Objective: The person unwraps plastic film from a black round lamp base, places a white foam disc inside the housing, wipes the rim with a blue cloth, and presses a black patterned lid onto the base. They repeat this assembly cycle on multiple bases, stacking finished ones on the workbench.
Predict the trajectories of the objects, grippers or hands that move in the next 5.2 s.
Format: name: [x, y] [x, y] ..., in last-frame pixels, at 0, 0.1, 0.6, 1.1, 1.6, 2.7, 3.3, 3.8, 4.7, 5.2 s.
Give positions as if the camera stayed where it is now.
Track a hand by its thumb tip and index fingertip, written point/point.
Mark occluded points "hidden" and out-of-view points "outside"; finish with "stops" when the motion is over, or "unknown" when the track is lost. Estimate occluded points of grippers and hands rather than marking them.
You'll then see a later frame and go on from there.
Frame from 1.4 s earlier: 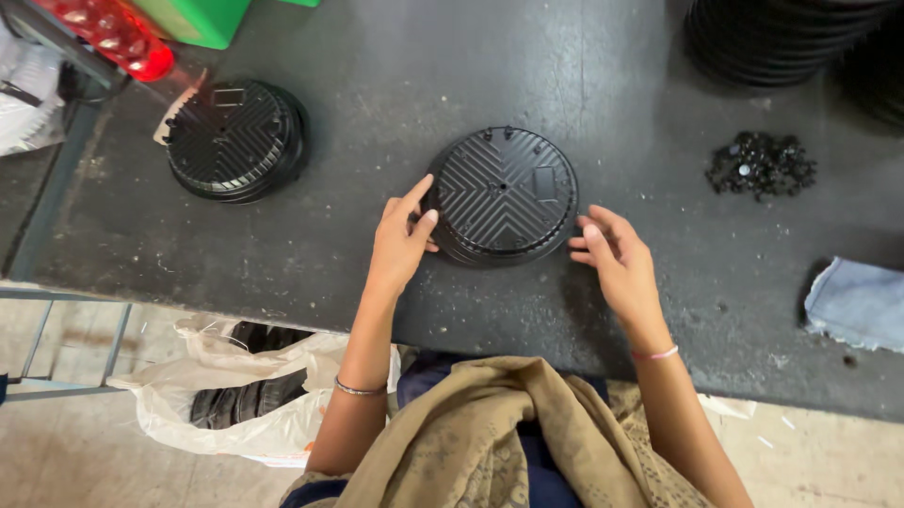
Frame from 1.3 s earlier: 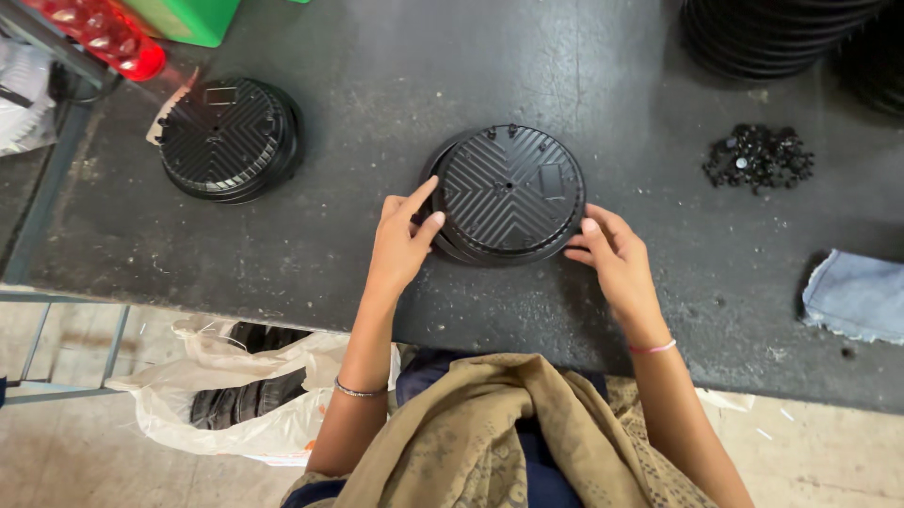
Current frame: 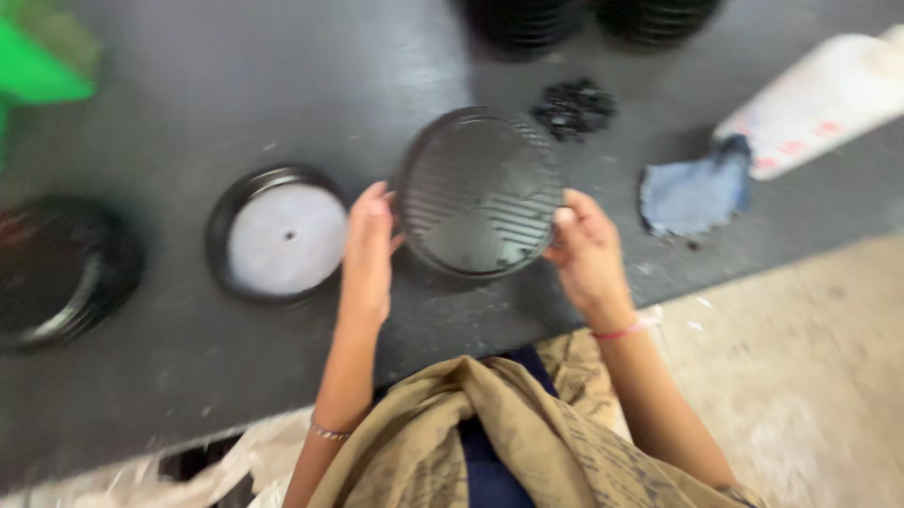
black round lamp base: [477, 193] [482, 184] [462, 213] [471, 211] [470, 208] [472, 196] stops
blue cloth: [692, 192] [692, 192] [669, 193] [680, 195] [473, 237] [413, 223] [423, 239] [424, 242] [533, 230] [409, 141]
left hand: [372, 206]/[380, 186] [354, 201]/[391, 192] [398, 174]/[412, 158] [389, 158]/[430, 152] [396, 156]/[435, 150] [408, 166]/[425, 146] [408, 167]/[424, 142] [410, 169]/[425, 142] [422, 184]/[412, 157] [417, 194]/[402, 155]
right hand: [562, 210]/[550, 193] [562, 216]/[553, 199] [685, 186]/[700, 165] [692, 175]/[721, 171] [470, 209]/[465, 196] [427, 239]/[397, 222] [437, 252]/[405, 233] [438, 256]/[406, 239] [545, 228]/[527, 210] [424, 167]/[406, 146]

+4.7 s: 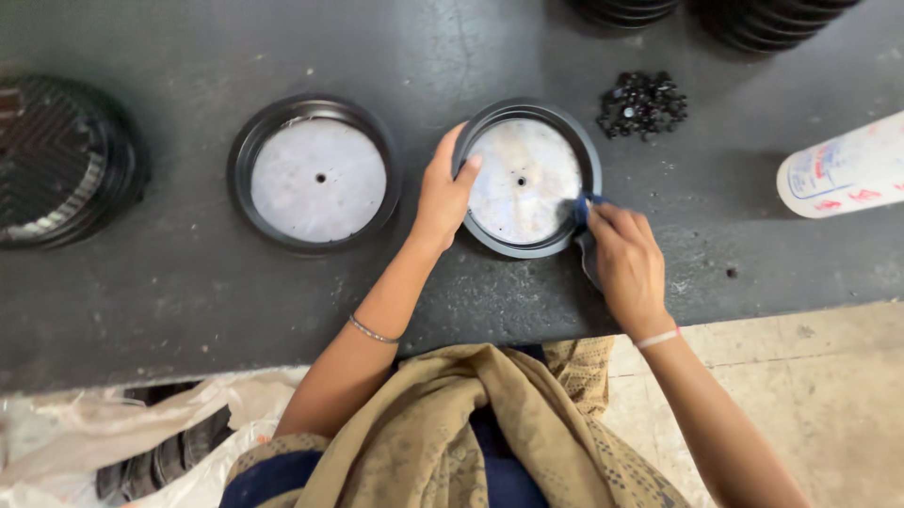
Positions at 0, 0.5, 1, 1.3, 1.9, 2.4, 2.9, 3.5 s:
black round lamp base: [525, 179] [526, 178] [512, 178] [517, 180] [512, 179] [510, 181] [510, 186] [525, 216]
blue cloth: [586, 230] [478, 106] [582, 193] [532, 102] [527, 257] [552, 126] [534, 274] [777, 214]
left hand: [479, 157]/[473, 124] [468, 165]/[461, 120] [465, 162]/[461, 123] [469, 150]/[465, 124] [460, 143]/[461, 119] [459, 159]/[454, 122] [453, 156]/[452, 121] [487, 232]/[481, 198]
right hand: [603, 232]/[590, 209] [490, 140]/[477, 113] [594, 188]/[592, 174] [536, 119]/[532, 103] [537, 291]/[520, 249] [579, 142]/[560, 117] [548, 292]/[534, 267] [743, 192]/[755, 178]

